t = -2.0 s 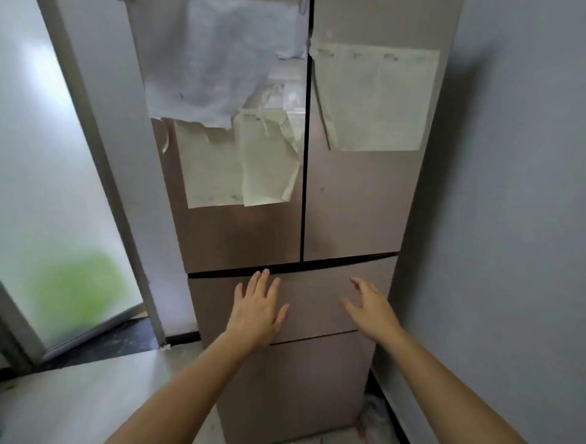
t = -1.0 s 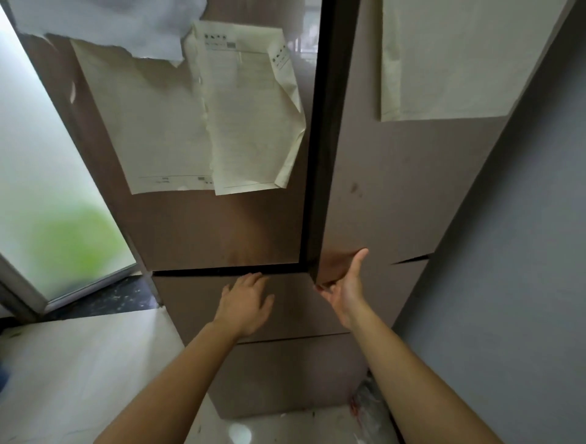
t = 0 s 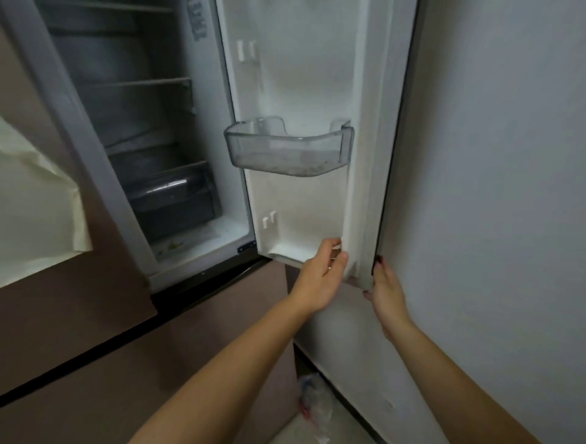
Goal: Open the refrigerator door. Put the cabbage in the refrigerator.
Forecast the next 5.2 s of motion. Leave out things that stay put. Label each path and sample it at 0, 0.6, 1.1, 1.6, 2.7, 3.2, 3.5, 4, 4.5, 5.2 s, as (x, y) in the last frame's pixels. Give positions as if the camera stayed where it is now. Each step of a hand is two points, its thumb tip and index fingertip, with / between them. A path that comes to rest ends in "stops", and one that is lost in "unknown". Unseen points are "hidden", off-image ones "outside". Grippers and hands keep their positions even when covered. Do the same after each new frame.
right-hinged brown refrigerator door: (311, 128) (280, 165) (280, 165) (280, 165) (280, 165) hidden hidden hidden hidden hidden
left-hinged brown refrigerator door with torn papers: (50, 201) (50, 201) outside outside outside outside hidden hidden outside hidden
left hand: (345, 252)/(343, 243) (259, 266)/(267, 270) (21, 345)/(85, 353) (14, 339)/(88, 322) outside/(46, 397) outside unknown
right hand: (377, 265)/(374, 255) (314, 292)/(309, 299) (123, 247)/(127, 241) (112, 263)/(119, 248) (107, 306)/(121, 275) outside/(21, 375) outside outside unknown

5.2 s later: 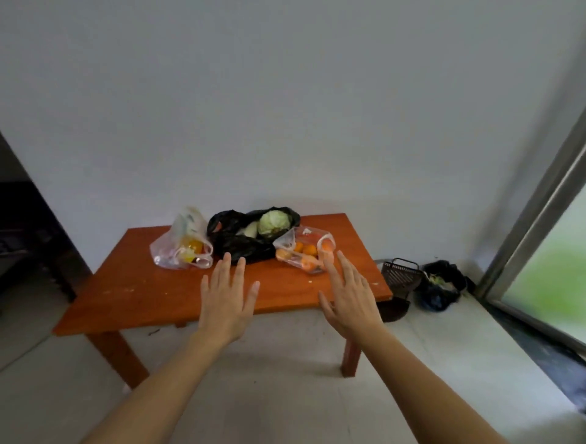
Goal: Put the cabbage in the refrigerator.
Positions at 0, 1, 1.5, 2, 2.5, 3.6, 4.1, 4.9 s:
green cabbage: (274, 223) (274, 223) (273, 224) (270, 227) (271, 233) (265, 215) (263, 180) (356, 226)
black plastic bag: (247, 238) (247, 238) (247, 238) (247, 238) (258, 242) (267, 268) stops
left hand: (255, 280)/(239, 256) (249, 214)/(245, 216) (264, 220)/(263, 224) (261, 214)/(262, 230) (267, 214)/(269, 233) (261, 205)/(256, 216) (251, 172)/(249, 178) (348, 205)/(359, 203)
right hand: (319, 291)/(328, 253) (273, 212)/(280, 213) (279, 209)/(293, 218) (268, 213)/(283, 215) (277, 209)/(283, 216) (267, 200)/(280, 212) (265, 174)/(279, 172) (354, 228)/(404, 231)

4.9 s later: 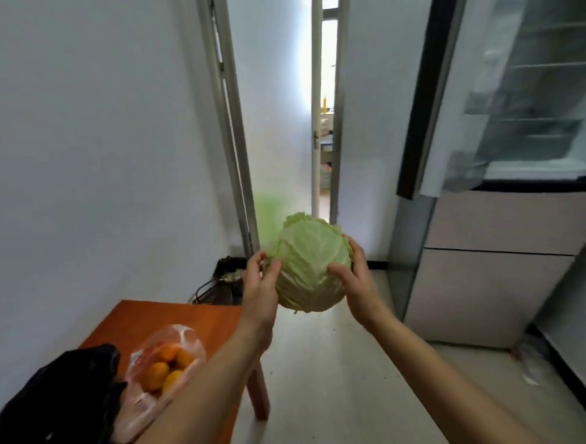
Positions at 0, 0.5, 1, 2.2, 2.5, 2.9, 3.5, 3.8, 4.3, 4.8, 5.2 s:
green cabbage: (309, 264) outside (575, 142) (539, 91) (531, 93) (529, 92) (526, 94) (532, 91) (532, 91) (532, 91) hidden
left hand: (278, 255)/(273, 246) (564, 193)/(559, 182) (549, 138)/(541, 132) (523, 88)/(519, 87) (517, 88)/(514, 91) (514, 91)/(521, 90) (514, 93)/(508, 89) (518, 97)/(515, 99) (516, 118)/(500, 117) (520, 135)/(508, 125) (473, 186)/(458, 169)
right hand: (329, 263)/(337, 233) outside outside (548, 90)/(551, 86) (525, 104)/(553, 85) (521, 105)/(545, 83) (520, 104)/(548, 82) (536, 101)/(543, 95) (541, 120)/(544, 115) (529, 134)/(539, 119) (473, 173)/(478, 153)

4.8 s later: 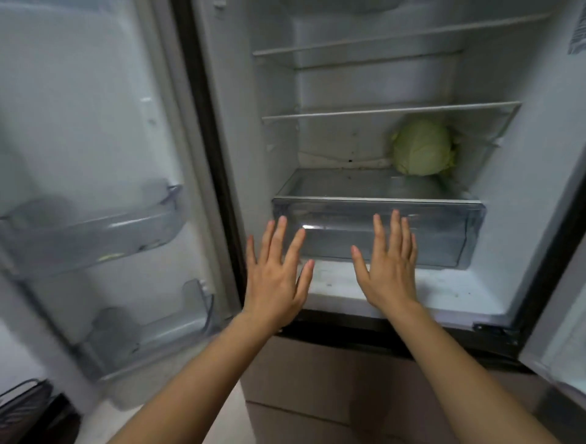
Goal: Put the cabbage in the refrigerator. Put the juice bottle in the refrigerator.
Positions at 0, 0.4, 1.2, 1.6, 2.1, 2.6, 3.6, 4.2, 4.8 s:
left hand: (310, 263)/(299, 234) outside unknown
right hand: (357, 248)/(381, 217) (90, 401)/(128, 339) outside unknown

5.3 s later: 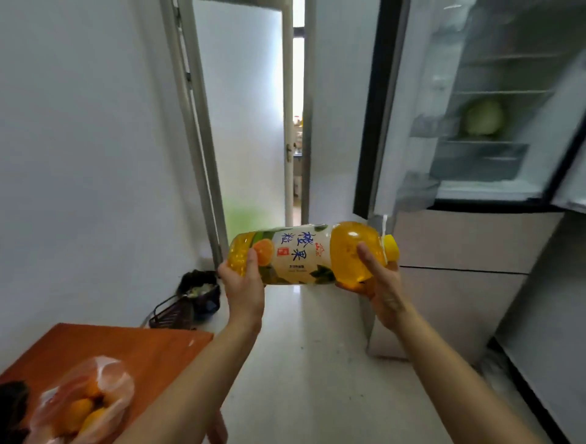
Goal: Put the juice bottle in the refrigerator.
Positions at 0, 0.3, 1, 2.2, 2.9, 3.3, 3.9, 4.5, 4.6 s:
orange juice bottle: (309, 255) (521, 242) (584, 158) (538, 73) (524, 72) (514, 73) (522, 74) stops
left hand: (252, 250)/(239, 256) (440, 229)/(416, 232) (520, 155)/(501, 156) (505, 69)/(495, 77) (487, 80)/(472, 89) (487, 81)/(472, 89) (483, 105)/(473, 98) (488, 139)/(477, 130) (488, 141)/(476, 131)
right hand: (358, 251)/(364, 234) outside/(565, 230) outside (536, 80)/(563, 67) (522, 75)/(541, 62) (518, 77)/(524, 77) (510, 107)/(520, 97) (522, 146)/(536, 129) (519, 148)/(532, 131)

